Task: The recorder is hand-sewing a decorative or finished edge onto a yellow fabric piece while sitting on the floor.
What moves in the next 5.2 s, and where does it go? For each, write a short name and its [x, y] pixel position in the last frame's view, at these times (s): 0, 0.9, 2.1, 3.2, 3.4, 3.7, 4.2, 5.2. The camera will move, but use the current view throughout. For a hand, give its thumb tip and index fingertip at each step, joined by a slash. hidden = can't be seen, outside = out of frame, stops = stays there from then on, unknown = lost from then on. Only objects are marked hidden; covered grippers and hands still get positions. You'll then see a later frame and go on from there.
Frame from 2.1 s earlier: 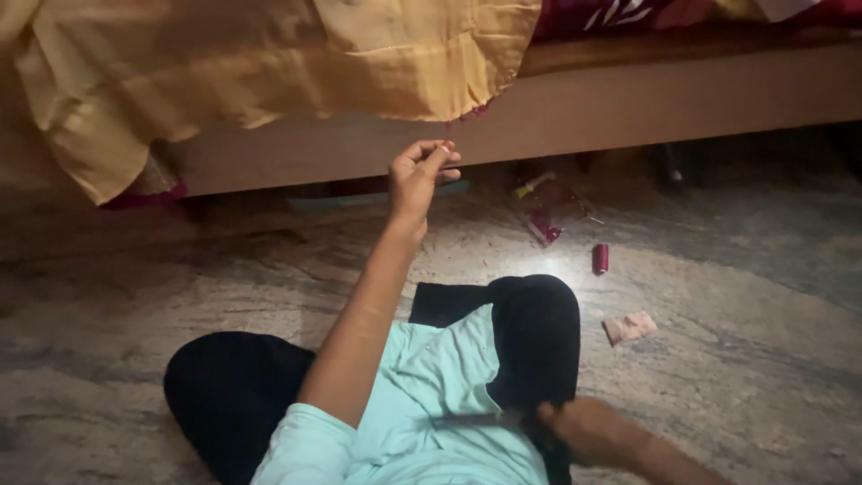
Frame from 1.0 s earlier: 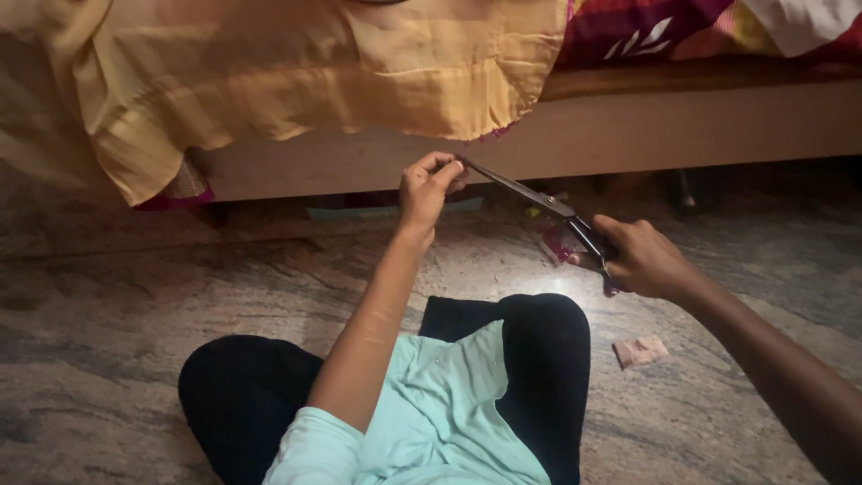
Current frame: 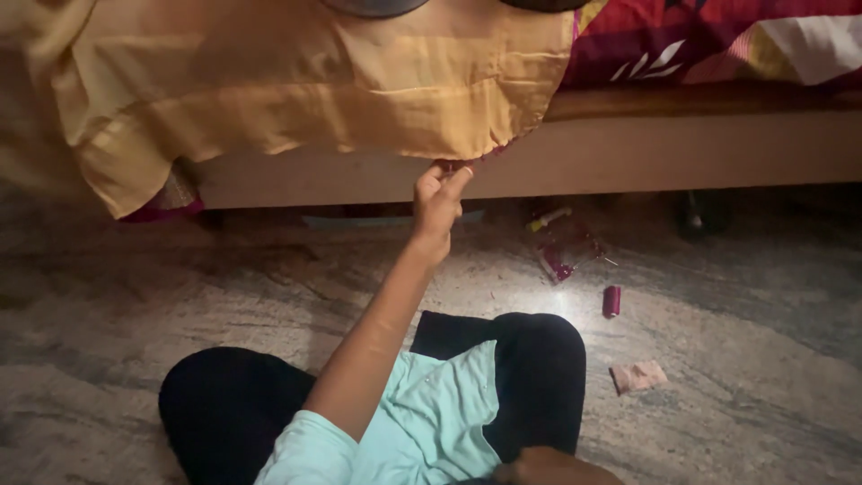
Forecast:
needle with magenta thread: hidden [458, 239] [604, 297] hidden hidden [476, 225] [460, 229] [465, 229]
left hand: [468, 168]/[468, 165] [463, 174]/[452, 180] [484, 175]/[484, 174] [450, 223]/[450, 211] [459, 232]/[462, 224] [460, 223]/[468, 219] [453, 222]/[458, 217] [447, 214]/[454, 206]
right hand: [516, 482]/[501, 475] [455, 265]/[465, 233] [628, 292]/[633, 295] [555, 260]/[575, 253] [556, 243]/[559, 234] [486, 226]/[487, 217] [466, 230]/[465, 217] [469, 239]/[469, 224]

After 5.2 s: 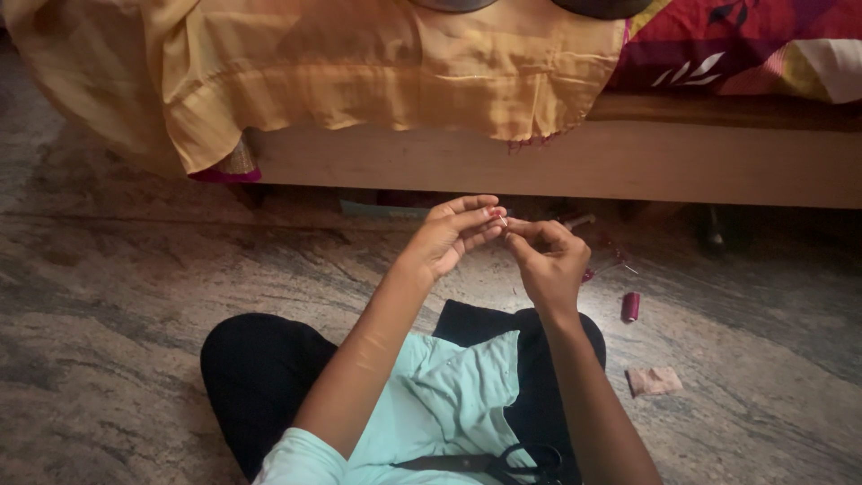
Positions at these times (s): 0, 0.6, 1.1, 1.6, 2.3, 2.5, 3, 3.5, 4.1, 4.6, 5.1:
needle with magenta thread: [504, 224] [502, 223] [502, 223] [511, 221] [543, 187] [526, 185] [500, 173] [496, 169] [495, 163] [504, 159] [488, 151]
left hand: [486, 209]/[492, 202] [486, 209]/[492, 201] [490, 209]/[493, 199] [505, 216]/[503, 194] [490, 167]/[490, 163] [486, 153]/[480, 155] [491, 155]/[493, 162] [490, 153]/[489, 162] [489, 156]/[490, 161] [491, 163]/[494, 161] [458, 149]/[485, 153]
right hand: [509, 233]/[510, 219] [510, 233]/[509, 222] [507, 231]/[507, 220] [515, 221]/[514, 208] [561, 185]/[564, 179] [534, 186]/[536, 174] [504, 179]/[505, 172] [502, 173]/[505, 167] [509, 170]/[516, 164] [510, 162]/[513, 159] [498, 154]/[507, 140]

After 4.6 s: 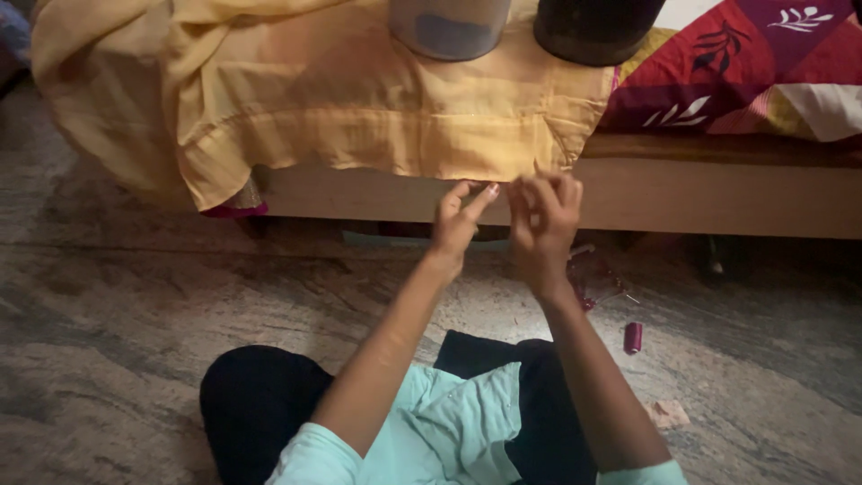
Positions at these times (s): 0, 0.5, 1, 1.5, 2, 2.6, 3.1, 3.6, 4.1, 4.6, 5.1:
needle with magenta thread: [506, 187] [491, 179] [496, 176] [491, 229] [513, 263] [518, 268] [501, 209] [496, 196] [490, 198] [479, 264] [506, 211]
left hand: [493, 191]/[496, 189] [462, 177]/[488, 181] [458, 175]/[484, 182] [484, 212]/[491, 209] [486, 204]/[492, 200] [487, 204]/[491, 202] [488, 211]/[487, 208] [482, 211]/[483, 206] [484, 209]/[486, 205] [480, 215]/[484, 212] [492, 211]/[495, 214]
right hand: [512, 190]/[514, 187] [501, 182]/[509, 170] [502, 178]/[510, 163] [502, 241]/[500, 235] [532, 286]/[530, 285] [543, 307]/[540, 308] [531, 222]/[526, 213] [513, 196]/[509, 186] [505, 202]/[500, 191] [476, 309]/[474, 303] [515, 217]/[513, 211]

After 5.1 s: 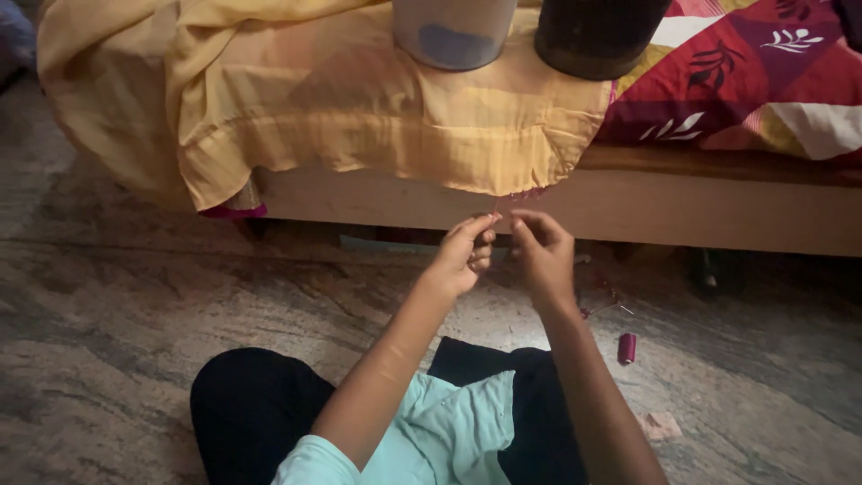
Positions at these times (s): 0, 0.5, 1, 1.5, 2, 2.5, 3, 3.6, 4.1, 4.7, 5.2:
needle with magenta thread: [502, 217] [499, 208] [499, 189] [509, 194] [513, 180] [510, 184] [483, 200] [491, 211] stops
left hand: [488, 217]/[491, 220] [487, 197]/[493, 215] [497, 174]/[499, 195] [504, 193]/[503, 194] [509, 182]/[511, 185] [502, 184]/[503, 183] [475, 209]/[474, 210] [479, 215]/[477, 218] stops
right hand: [512, 223]/[509, 217] [512, 211]/[516, 206] [505, 208]/[498, 196] [513, 190]/[511, 191] [517, 182]/[523, 176] [516, 186]/[517, 178] [506, 204]/[503, 202] [502, 209]/[499, 207] [511, 205]/[509, 203] [499, 205]/[502, 197] [508, 205]/[509, 206]

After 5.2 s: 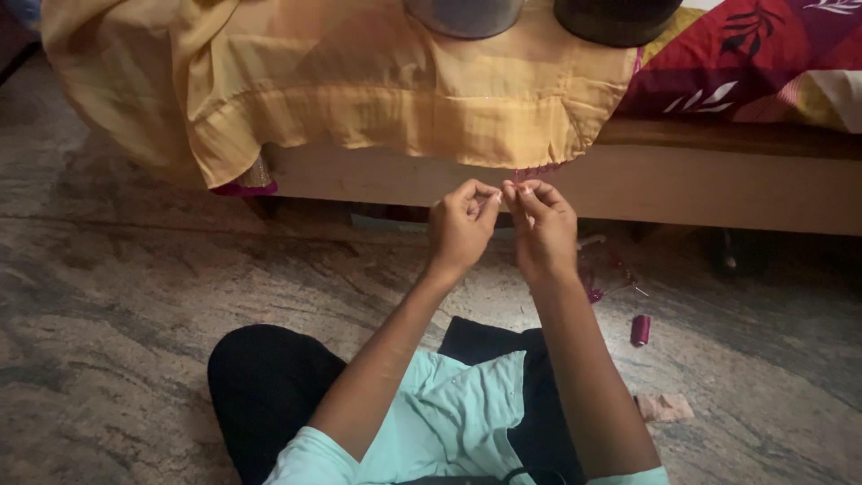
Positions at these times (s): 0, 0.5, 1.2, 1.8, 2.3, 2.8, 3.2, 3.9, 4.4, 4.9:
needle with magenta thread: [508, 190] [508, 186] [511, 189] [523, 177] [535, 166] [536, 161] [532, 160] [531, 160] [525, 162] [521, 163]
left hand: [498, 194]/[493, 198] [497, 189]/[494, 193] [499, 193]/[494, 198] [534, 154]/[530, 175] [530, 173]/[529, 170] [530, 161]/[535, 157] [527, 159]/[532, 157] [522, 155]/[528, 151] [519, 159]/[520, 155] [515, 161]/[515, 156]
right hand: [524, 186]/[526, 187] [531, 183]/[527, 185] [534, 181]/[527, 185] [519, 192]/[515, 178] [540, 166]/[540, 167] [540, 169]/[544, 165] [533, 164]/[539, 156] [542, 172]/[541, 168] [530, 168]/[532, 161] [526, 172]/[528, 171]

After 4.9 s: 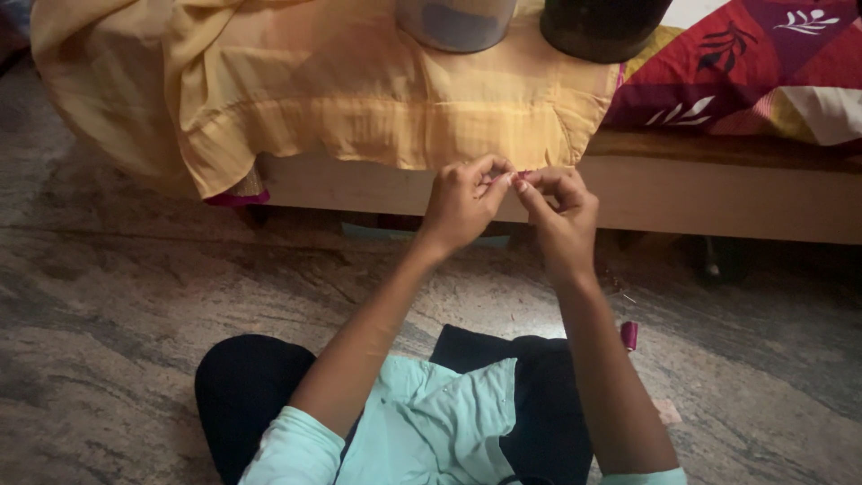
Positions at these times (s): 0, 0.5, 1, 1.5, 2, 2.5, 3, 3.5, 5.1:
needle with magenta thread: [516, 176] [517, 177] [519, 175] [518, 181] [514, 196] [514, 201] [517, 204] [518, 195] [498, 197]
left hand: [510, 175]/[509, 169] [512, 173]/[512, 171] [512, 178]/[519, 174] [511, 180]/[512, 175] [490, 201]/[489, 200] [501, 205]/[499, 206] [507, 210]/[506, 209] [512, 191]/[514, 194] [492, 203]/[495, 203]
right hand: [520, 185]/[522, 184] [524, 182]/[530, 165] [529, 167]/[525, 162] [521, 185]/[522, 180] [525, 199]/[524, 197] [534, 192]/[529, 192] [533, 188]/[531, 195] [526, 197]/[521, 201] unknown

